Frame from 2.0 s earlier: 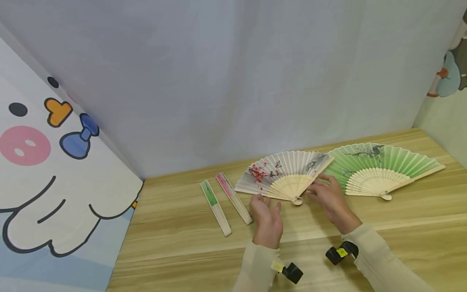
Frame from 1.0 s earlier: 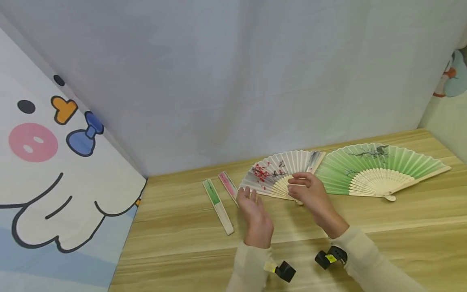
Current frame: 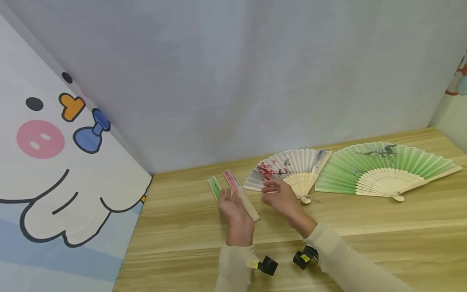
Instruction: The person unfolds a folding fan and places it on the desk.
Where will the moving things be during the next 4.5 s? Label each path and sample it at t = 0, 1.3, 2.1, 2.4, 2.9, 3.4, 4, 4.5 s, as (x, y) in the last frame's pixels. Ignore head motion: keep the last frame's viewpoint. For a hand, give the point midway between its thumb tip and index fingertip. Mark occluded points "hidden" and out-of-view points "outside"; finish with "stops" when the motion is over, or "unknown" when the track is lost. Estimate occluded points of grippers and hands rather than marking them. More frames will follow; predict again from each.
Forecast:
pink folding fan: (242, 195) (236, 192) (232, 193) (232, 190) (234, 189) (242, 188) (244, 183) (246, 181)
left hand: (222, 189) (205, 195) (224, 191) (228, 189) (232, 189) (240, 189) stops
right hand: (258, 188) (245, 199) (240, 203) (238, 202) (239, 200) (247, 189) (250, 188) (255, 187)

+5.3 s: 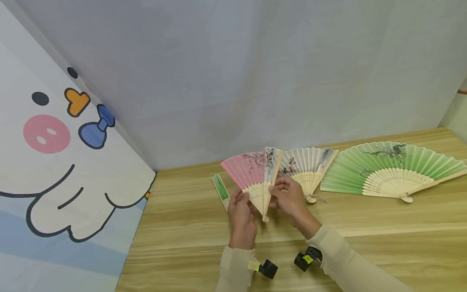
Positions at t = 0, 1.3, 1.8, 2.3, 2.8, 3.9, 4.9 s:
pink folding fan: (255, 178) (260, 173) (264, 171) (268, 169) (273, 167) (294, 170) (336, 185)
left hand: (243, 187) (239, 187) (240, 188) (241, 189) (243, 188) (257, 193) (292, 207)
right hand: (266, 183) (280, 176) (285, 176) (290, 175) (296, 176) (319, 185) (362, 204)

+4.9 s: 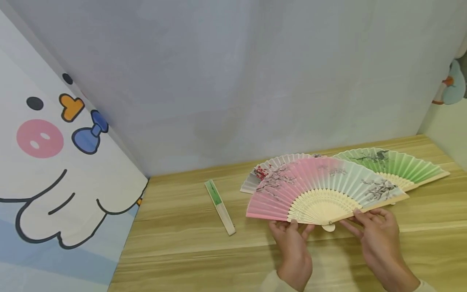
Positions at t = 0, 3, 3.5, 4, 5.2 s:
pink folding fan: (324, 189) hidden (404, 229) stops
left hand: (283, 210) (352, 255) (334, 237) (309, 219) (262, 197)

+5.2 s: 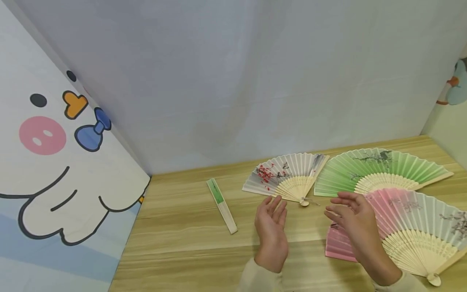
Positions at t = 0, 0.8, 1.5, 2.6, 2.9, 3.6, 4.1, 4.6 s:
green folding fan: (222, 205) (222, 205) (222, 205) (222, 205) (222, 205) (220, 201) (217, 197) (224, 200)
left hand: (264, 196) (230, 191) (211, 192) (195, 199) (191, 201) (198, 200) (205, 199) (211, 198)
right hand: (324, 196) (287, 193) (263, 191) (234, 194) (228, 196) (221, 202) (223, 209) (226, 206)

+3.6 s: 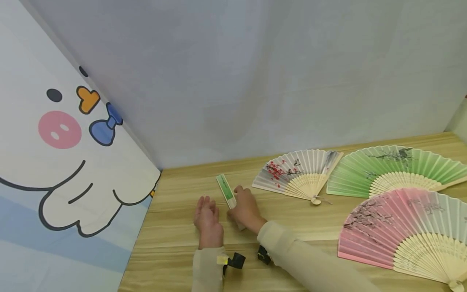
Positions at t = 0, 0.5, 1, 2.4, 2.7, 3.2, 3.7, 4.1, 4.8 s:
green folding fan: (230, 199) (227, 194) (234, 196) (256, 190) (256, 184) (258, 183) (261, 179) (262, 177) (264, 175)
left hand: (207, 196) (214, 195) (220, 194) (249, 189) (248, 188) (246, 187) (242, 188) (240, 189) (238, 190)
right hand: (230, 199) (232, 205) (236, 202) (255, 191) (258, 189) (262, 186) (268, 185) (272, 183) (279, 182)

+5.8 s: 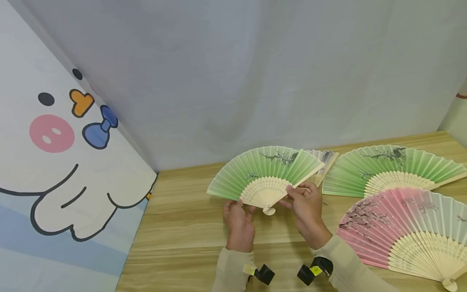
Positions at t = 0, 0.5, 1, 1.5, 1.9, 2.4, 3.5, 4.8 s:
green folding fan: (265, 176) (268, 174) (269, 170) (264, 170) (244, 173) (229, 178) (217, 192) (216, 191)
left hand: (236, 194) (236, 195) (235, 196) (229, 198) (212, 199) (200, 202) (188, 210) (185, 211)
right hand: (286, 183) (289, 183) (291, 183) (286, 185) (265, 185) (250, 185) (238, 193) (236, 202)

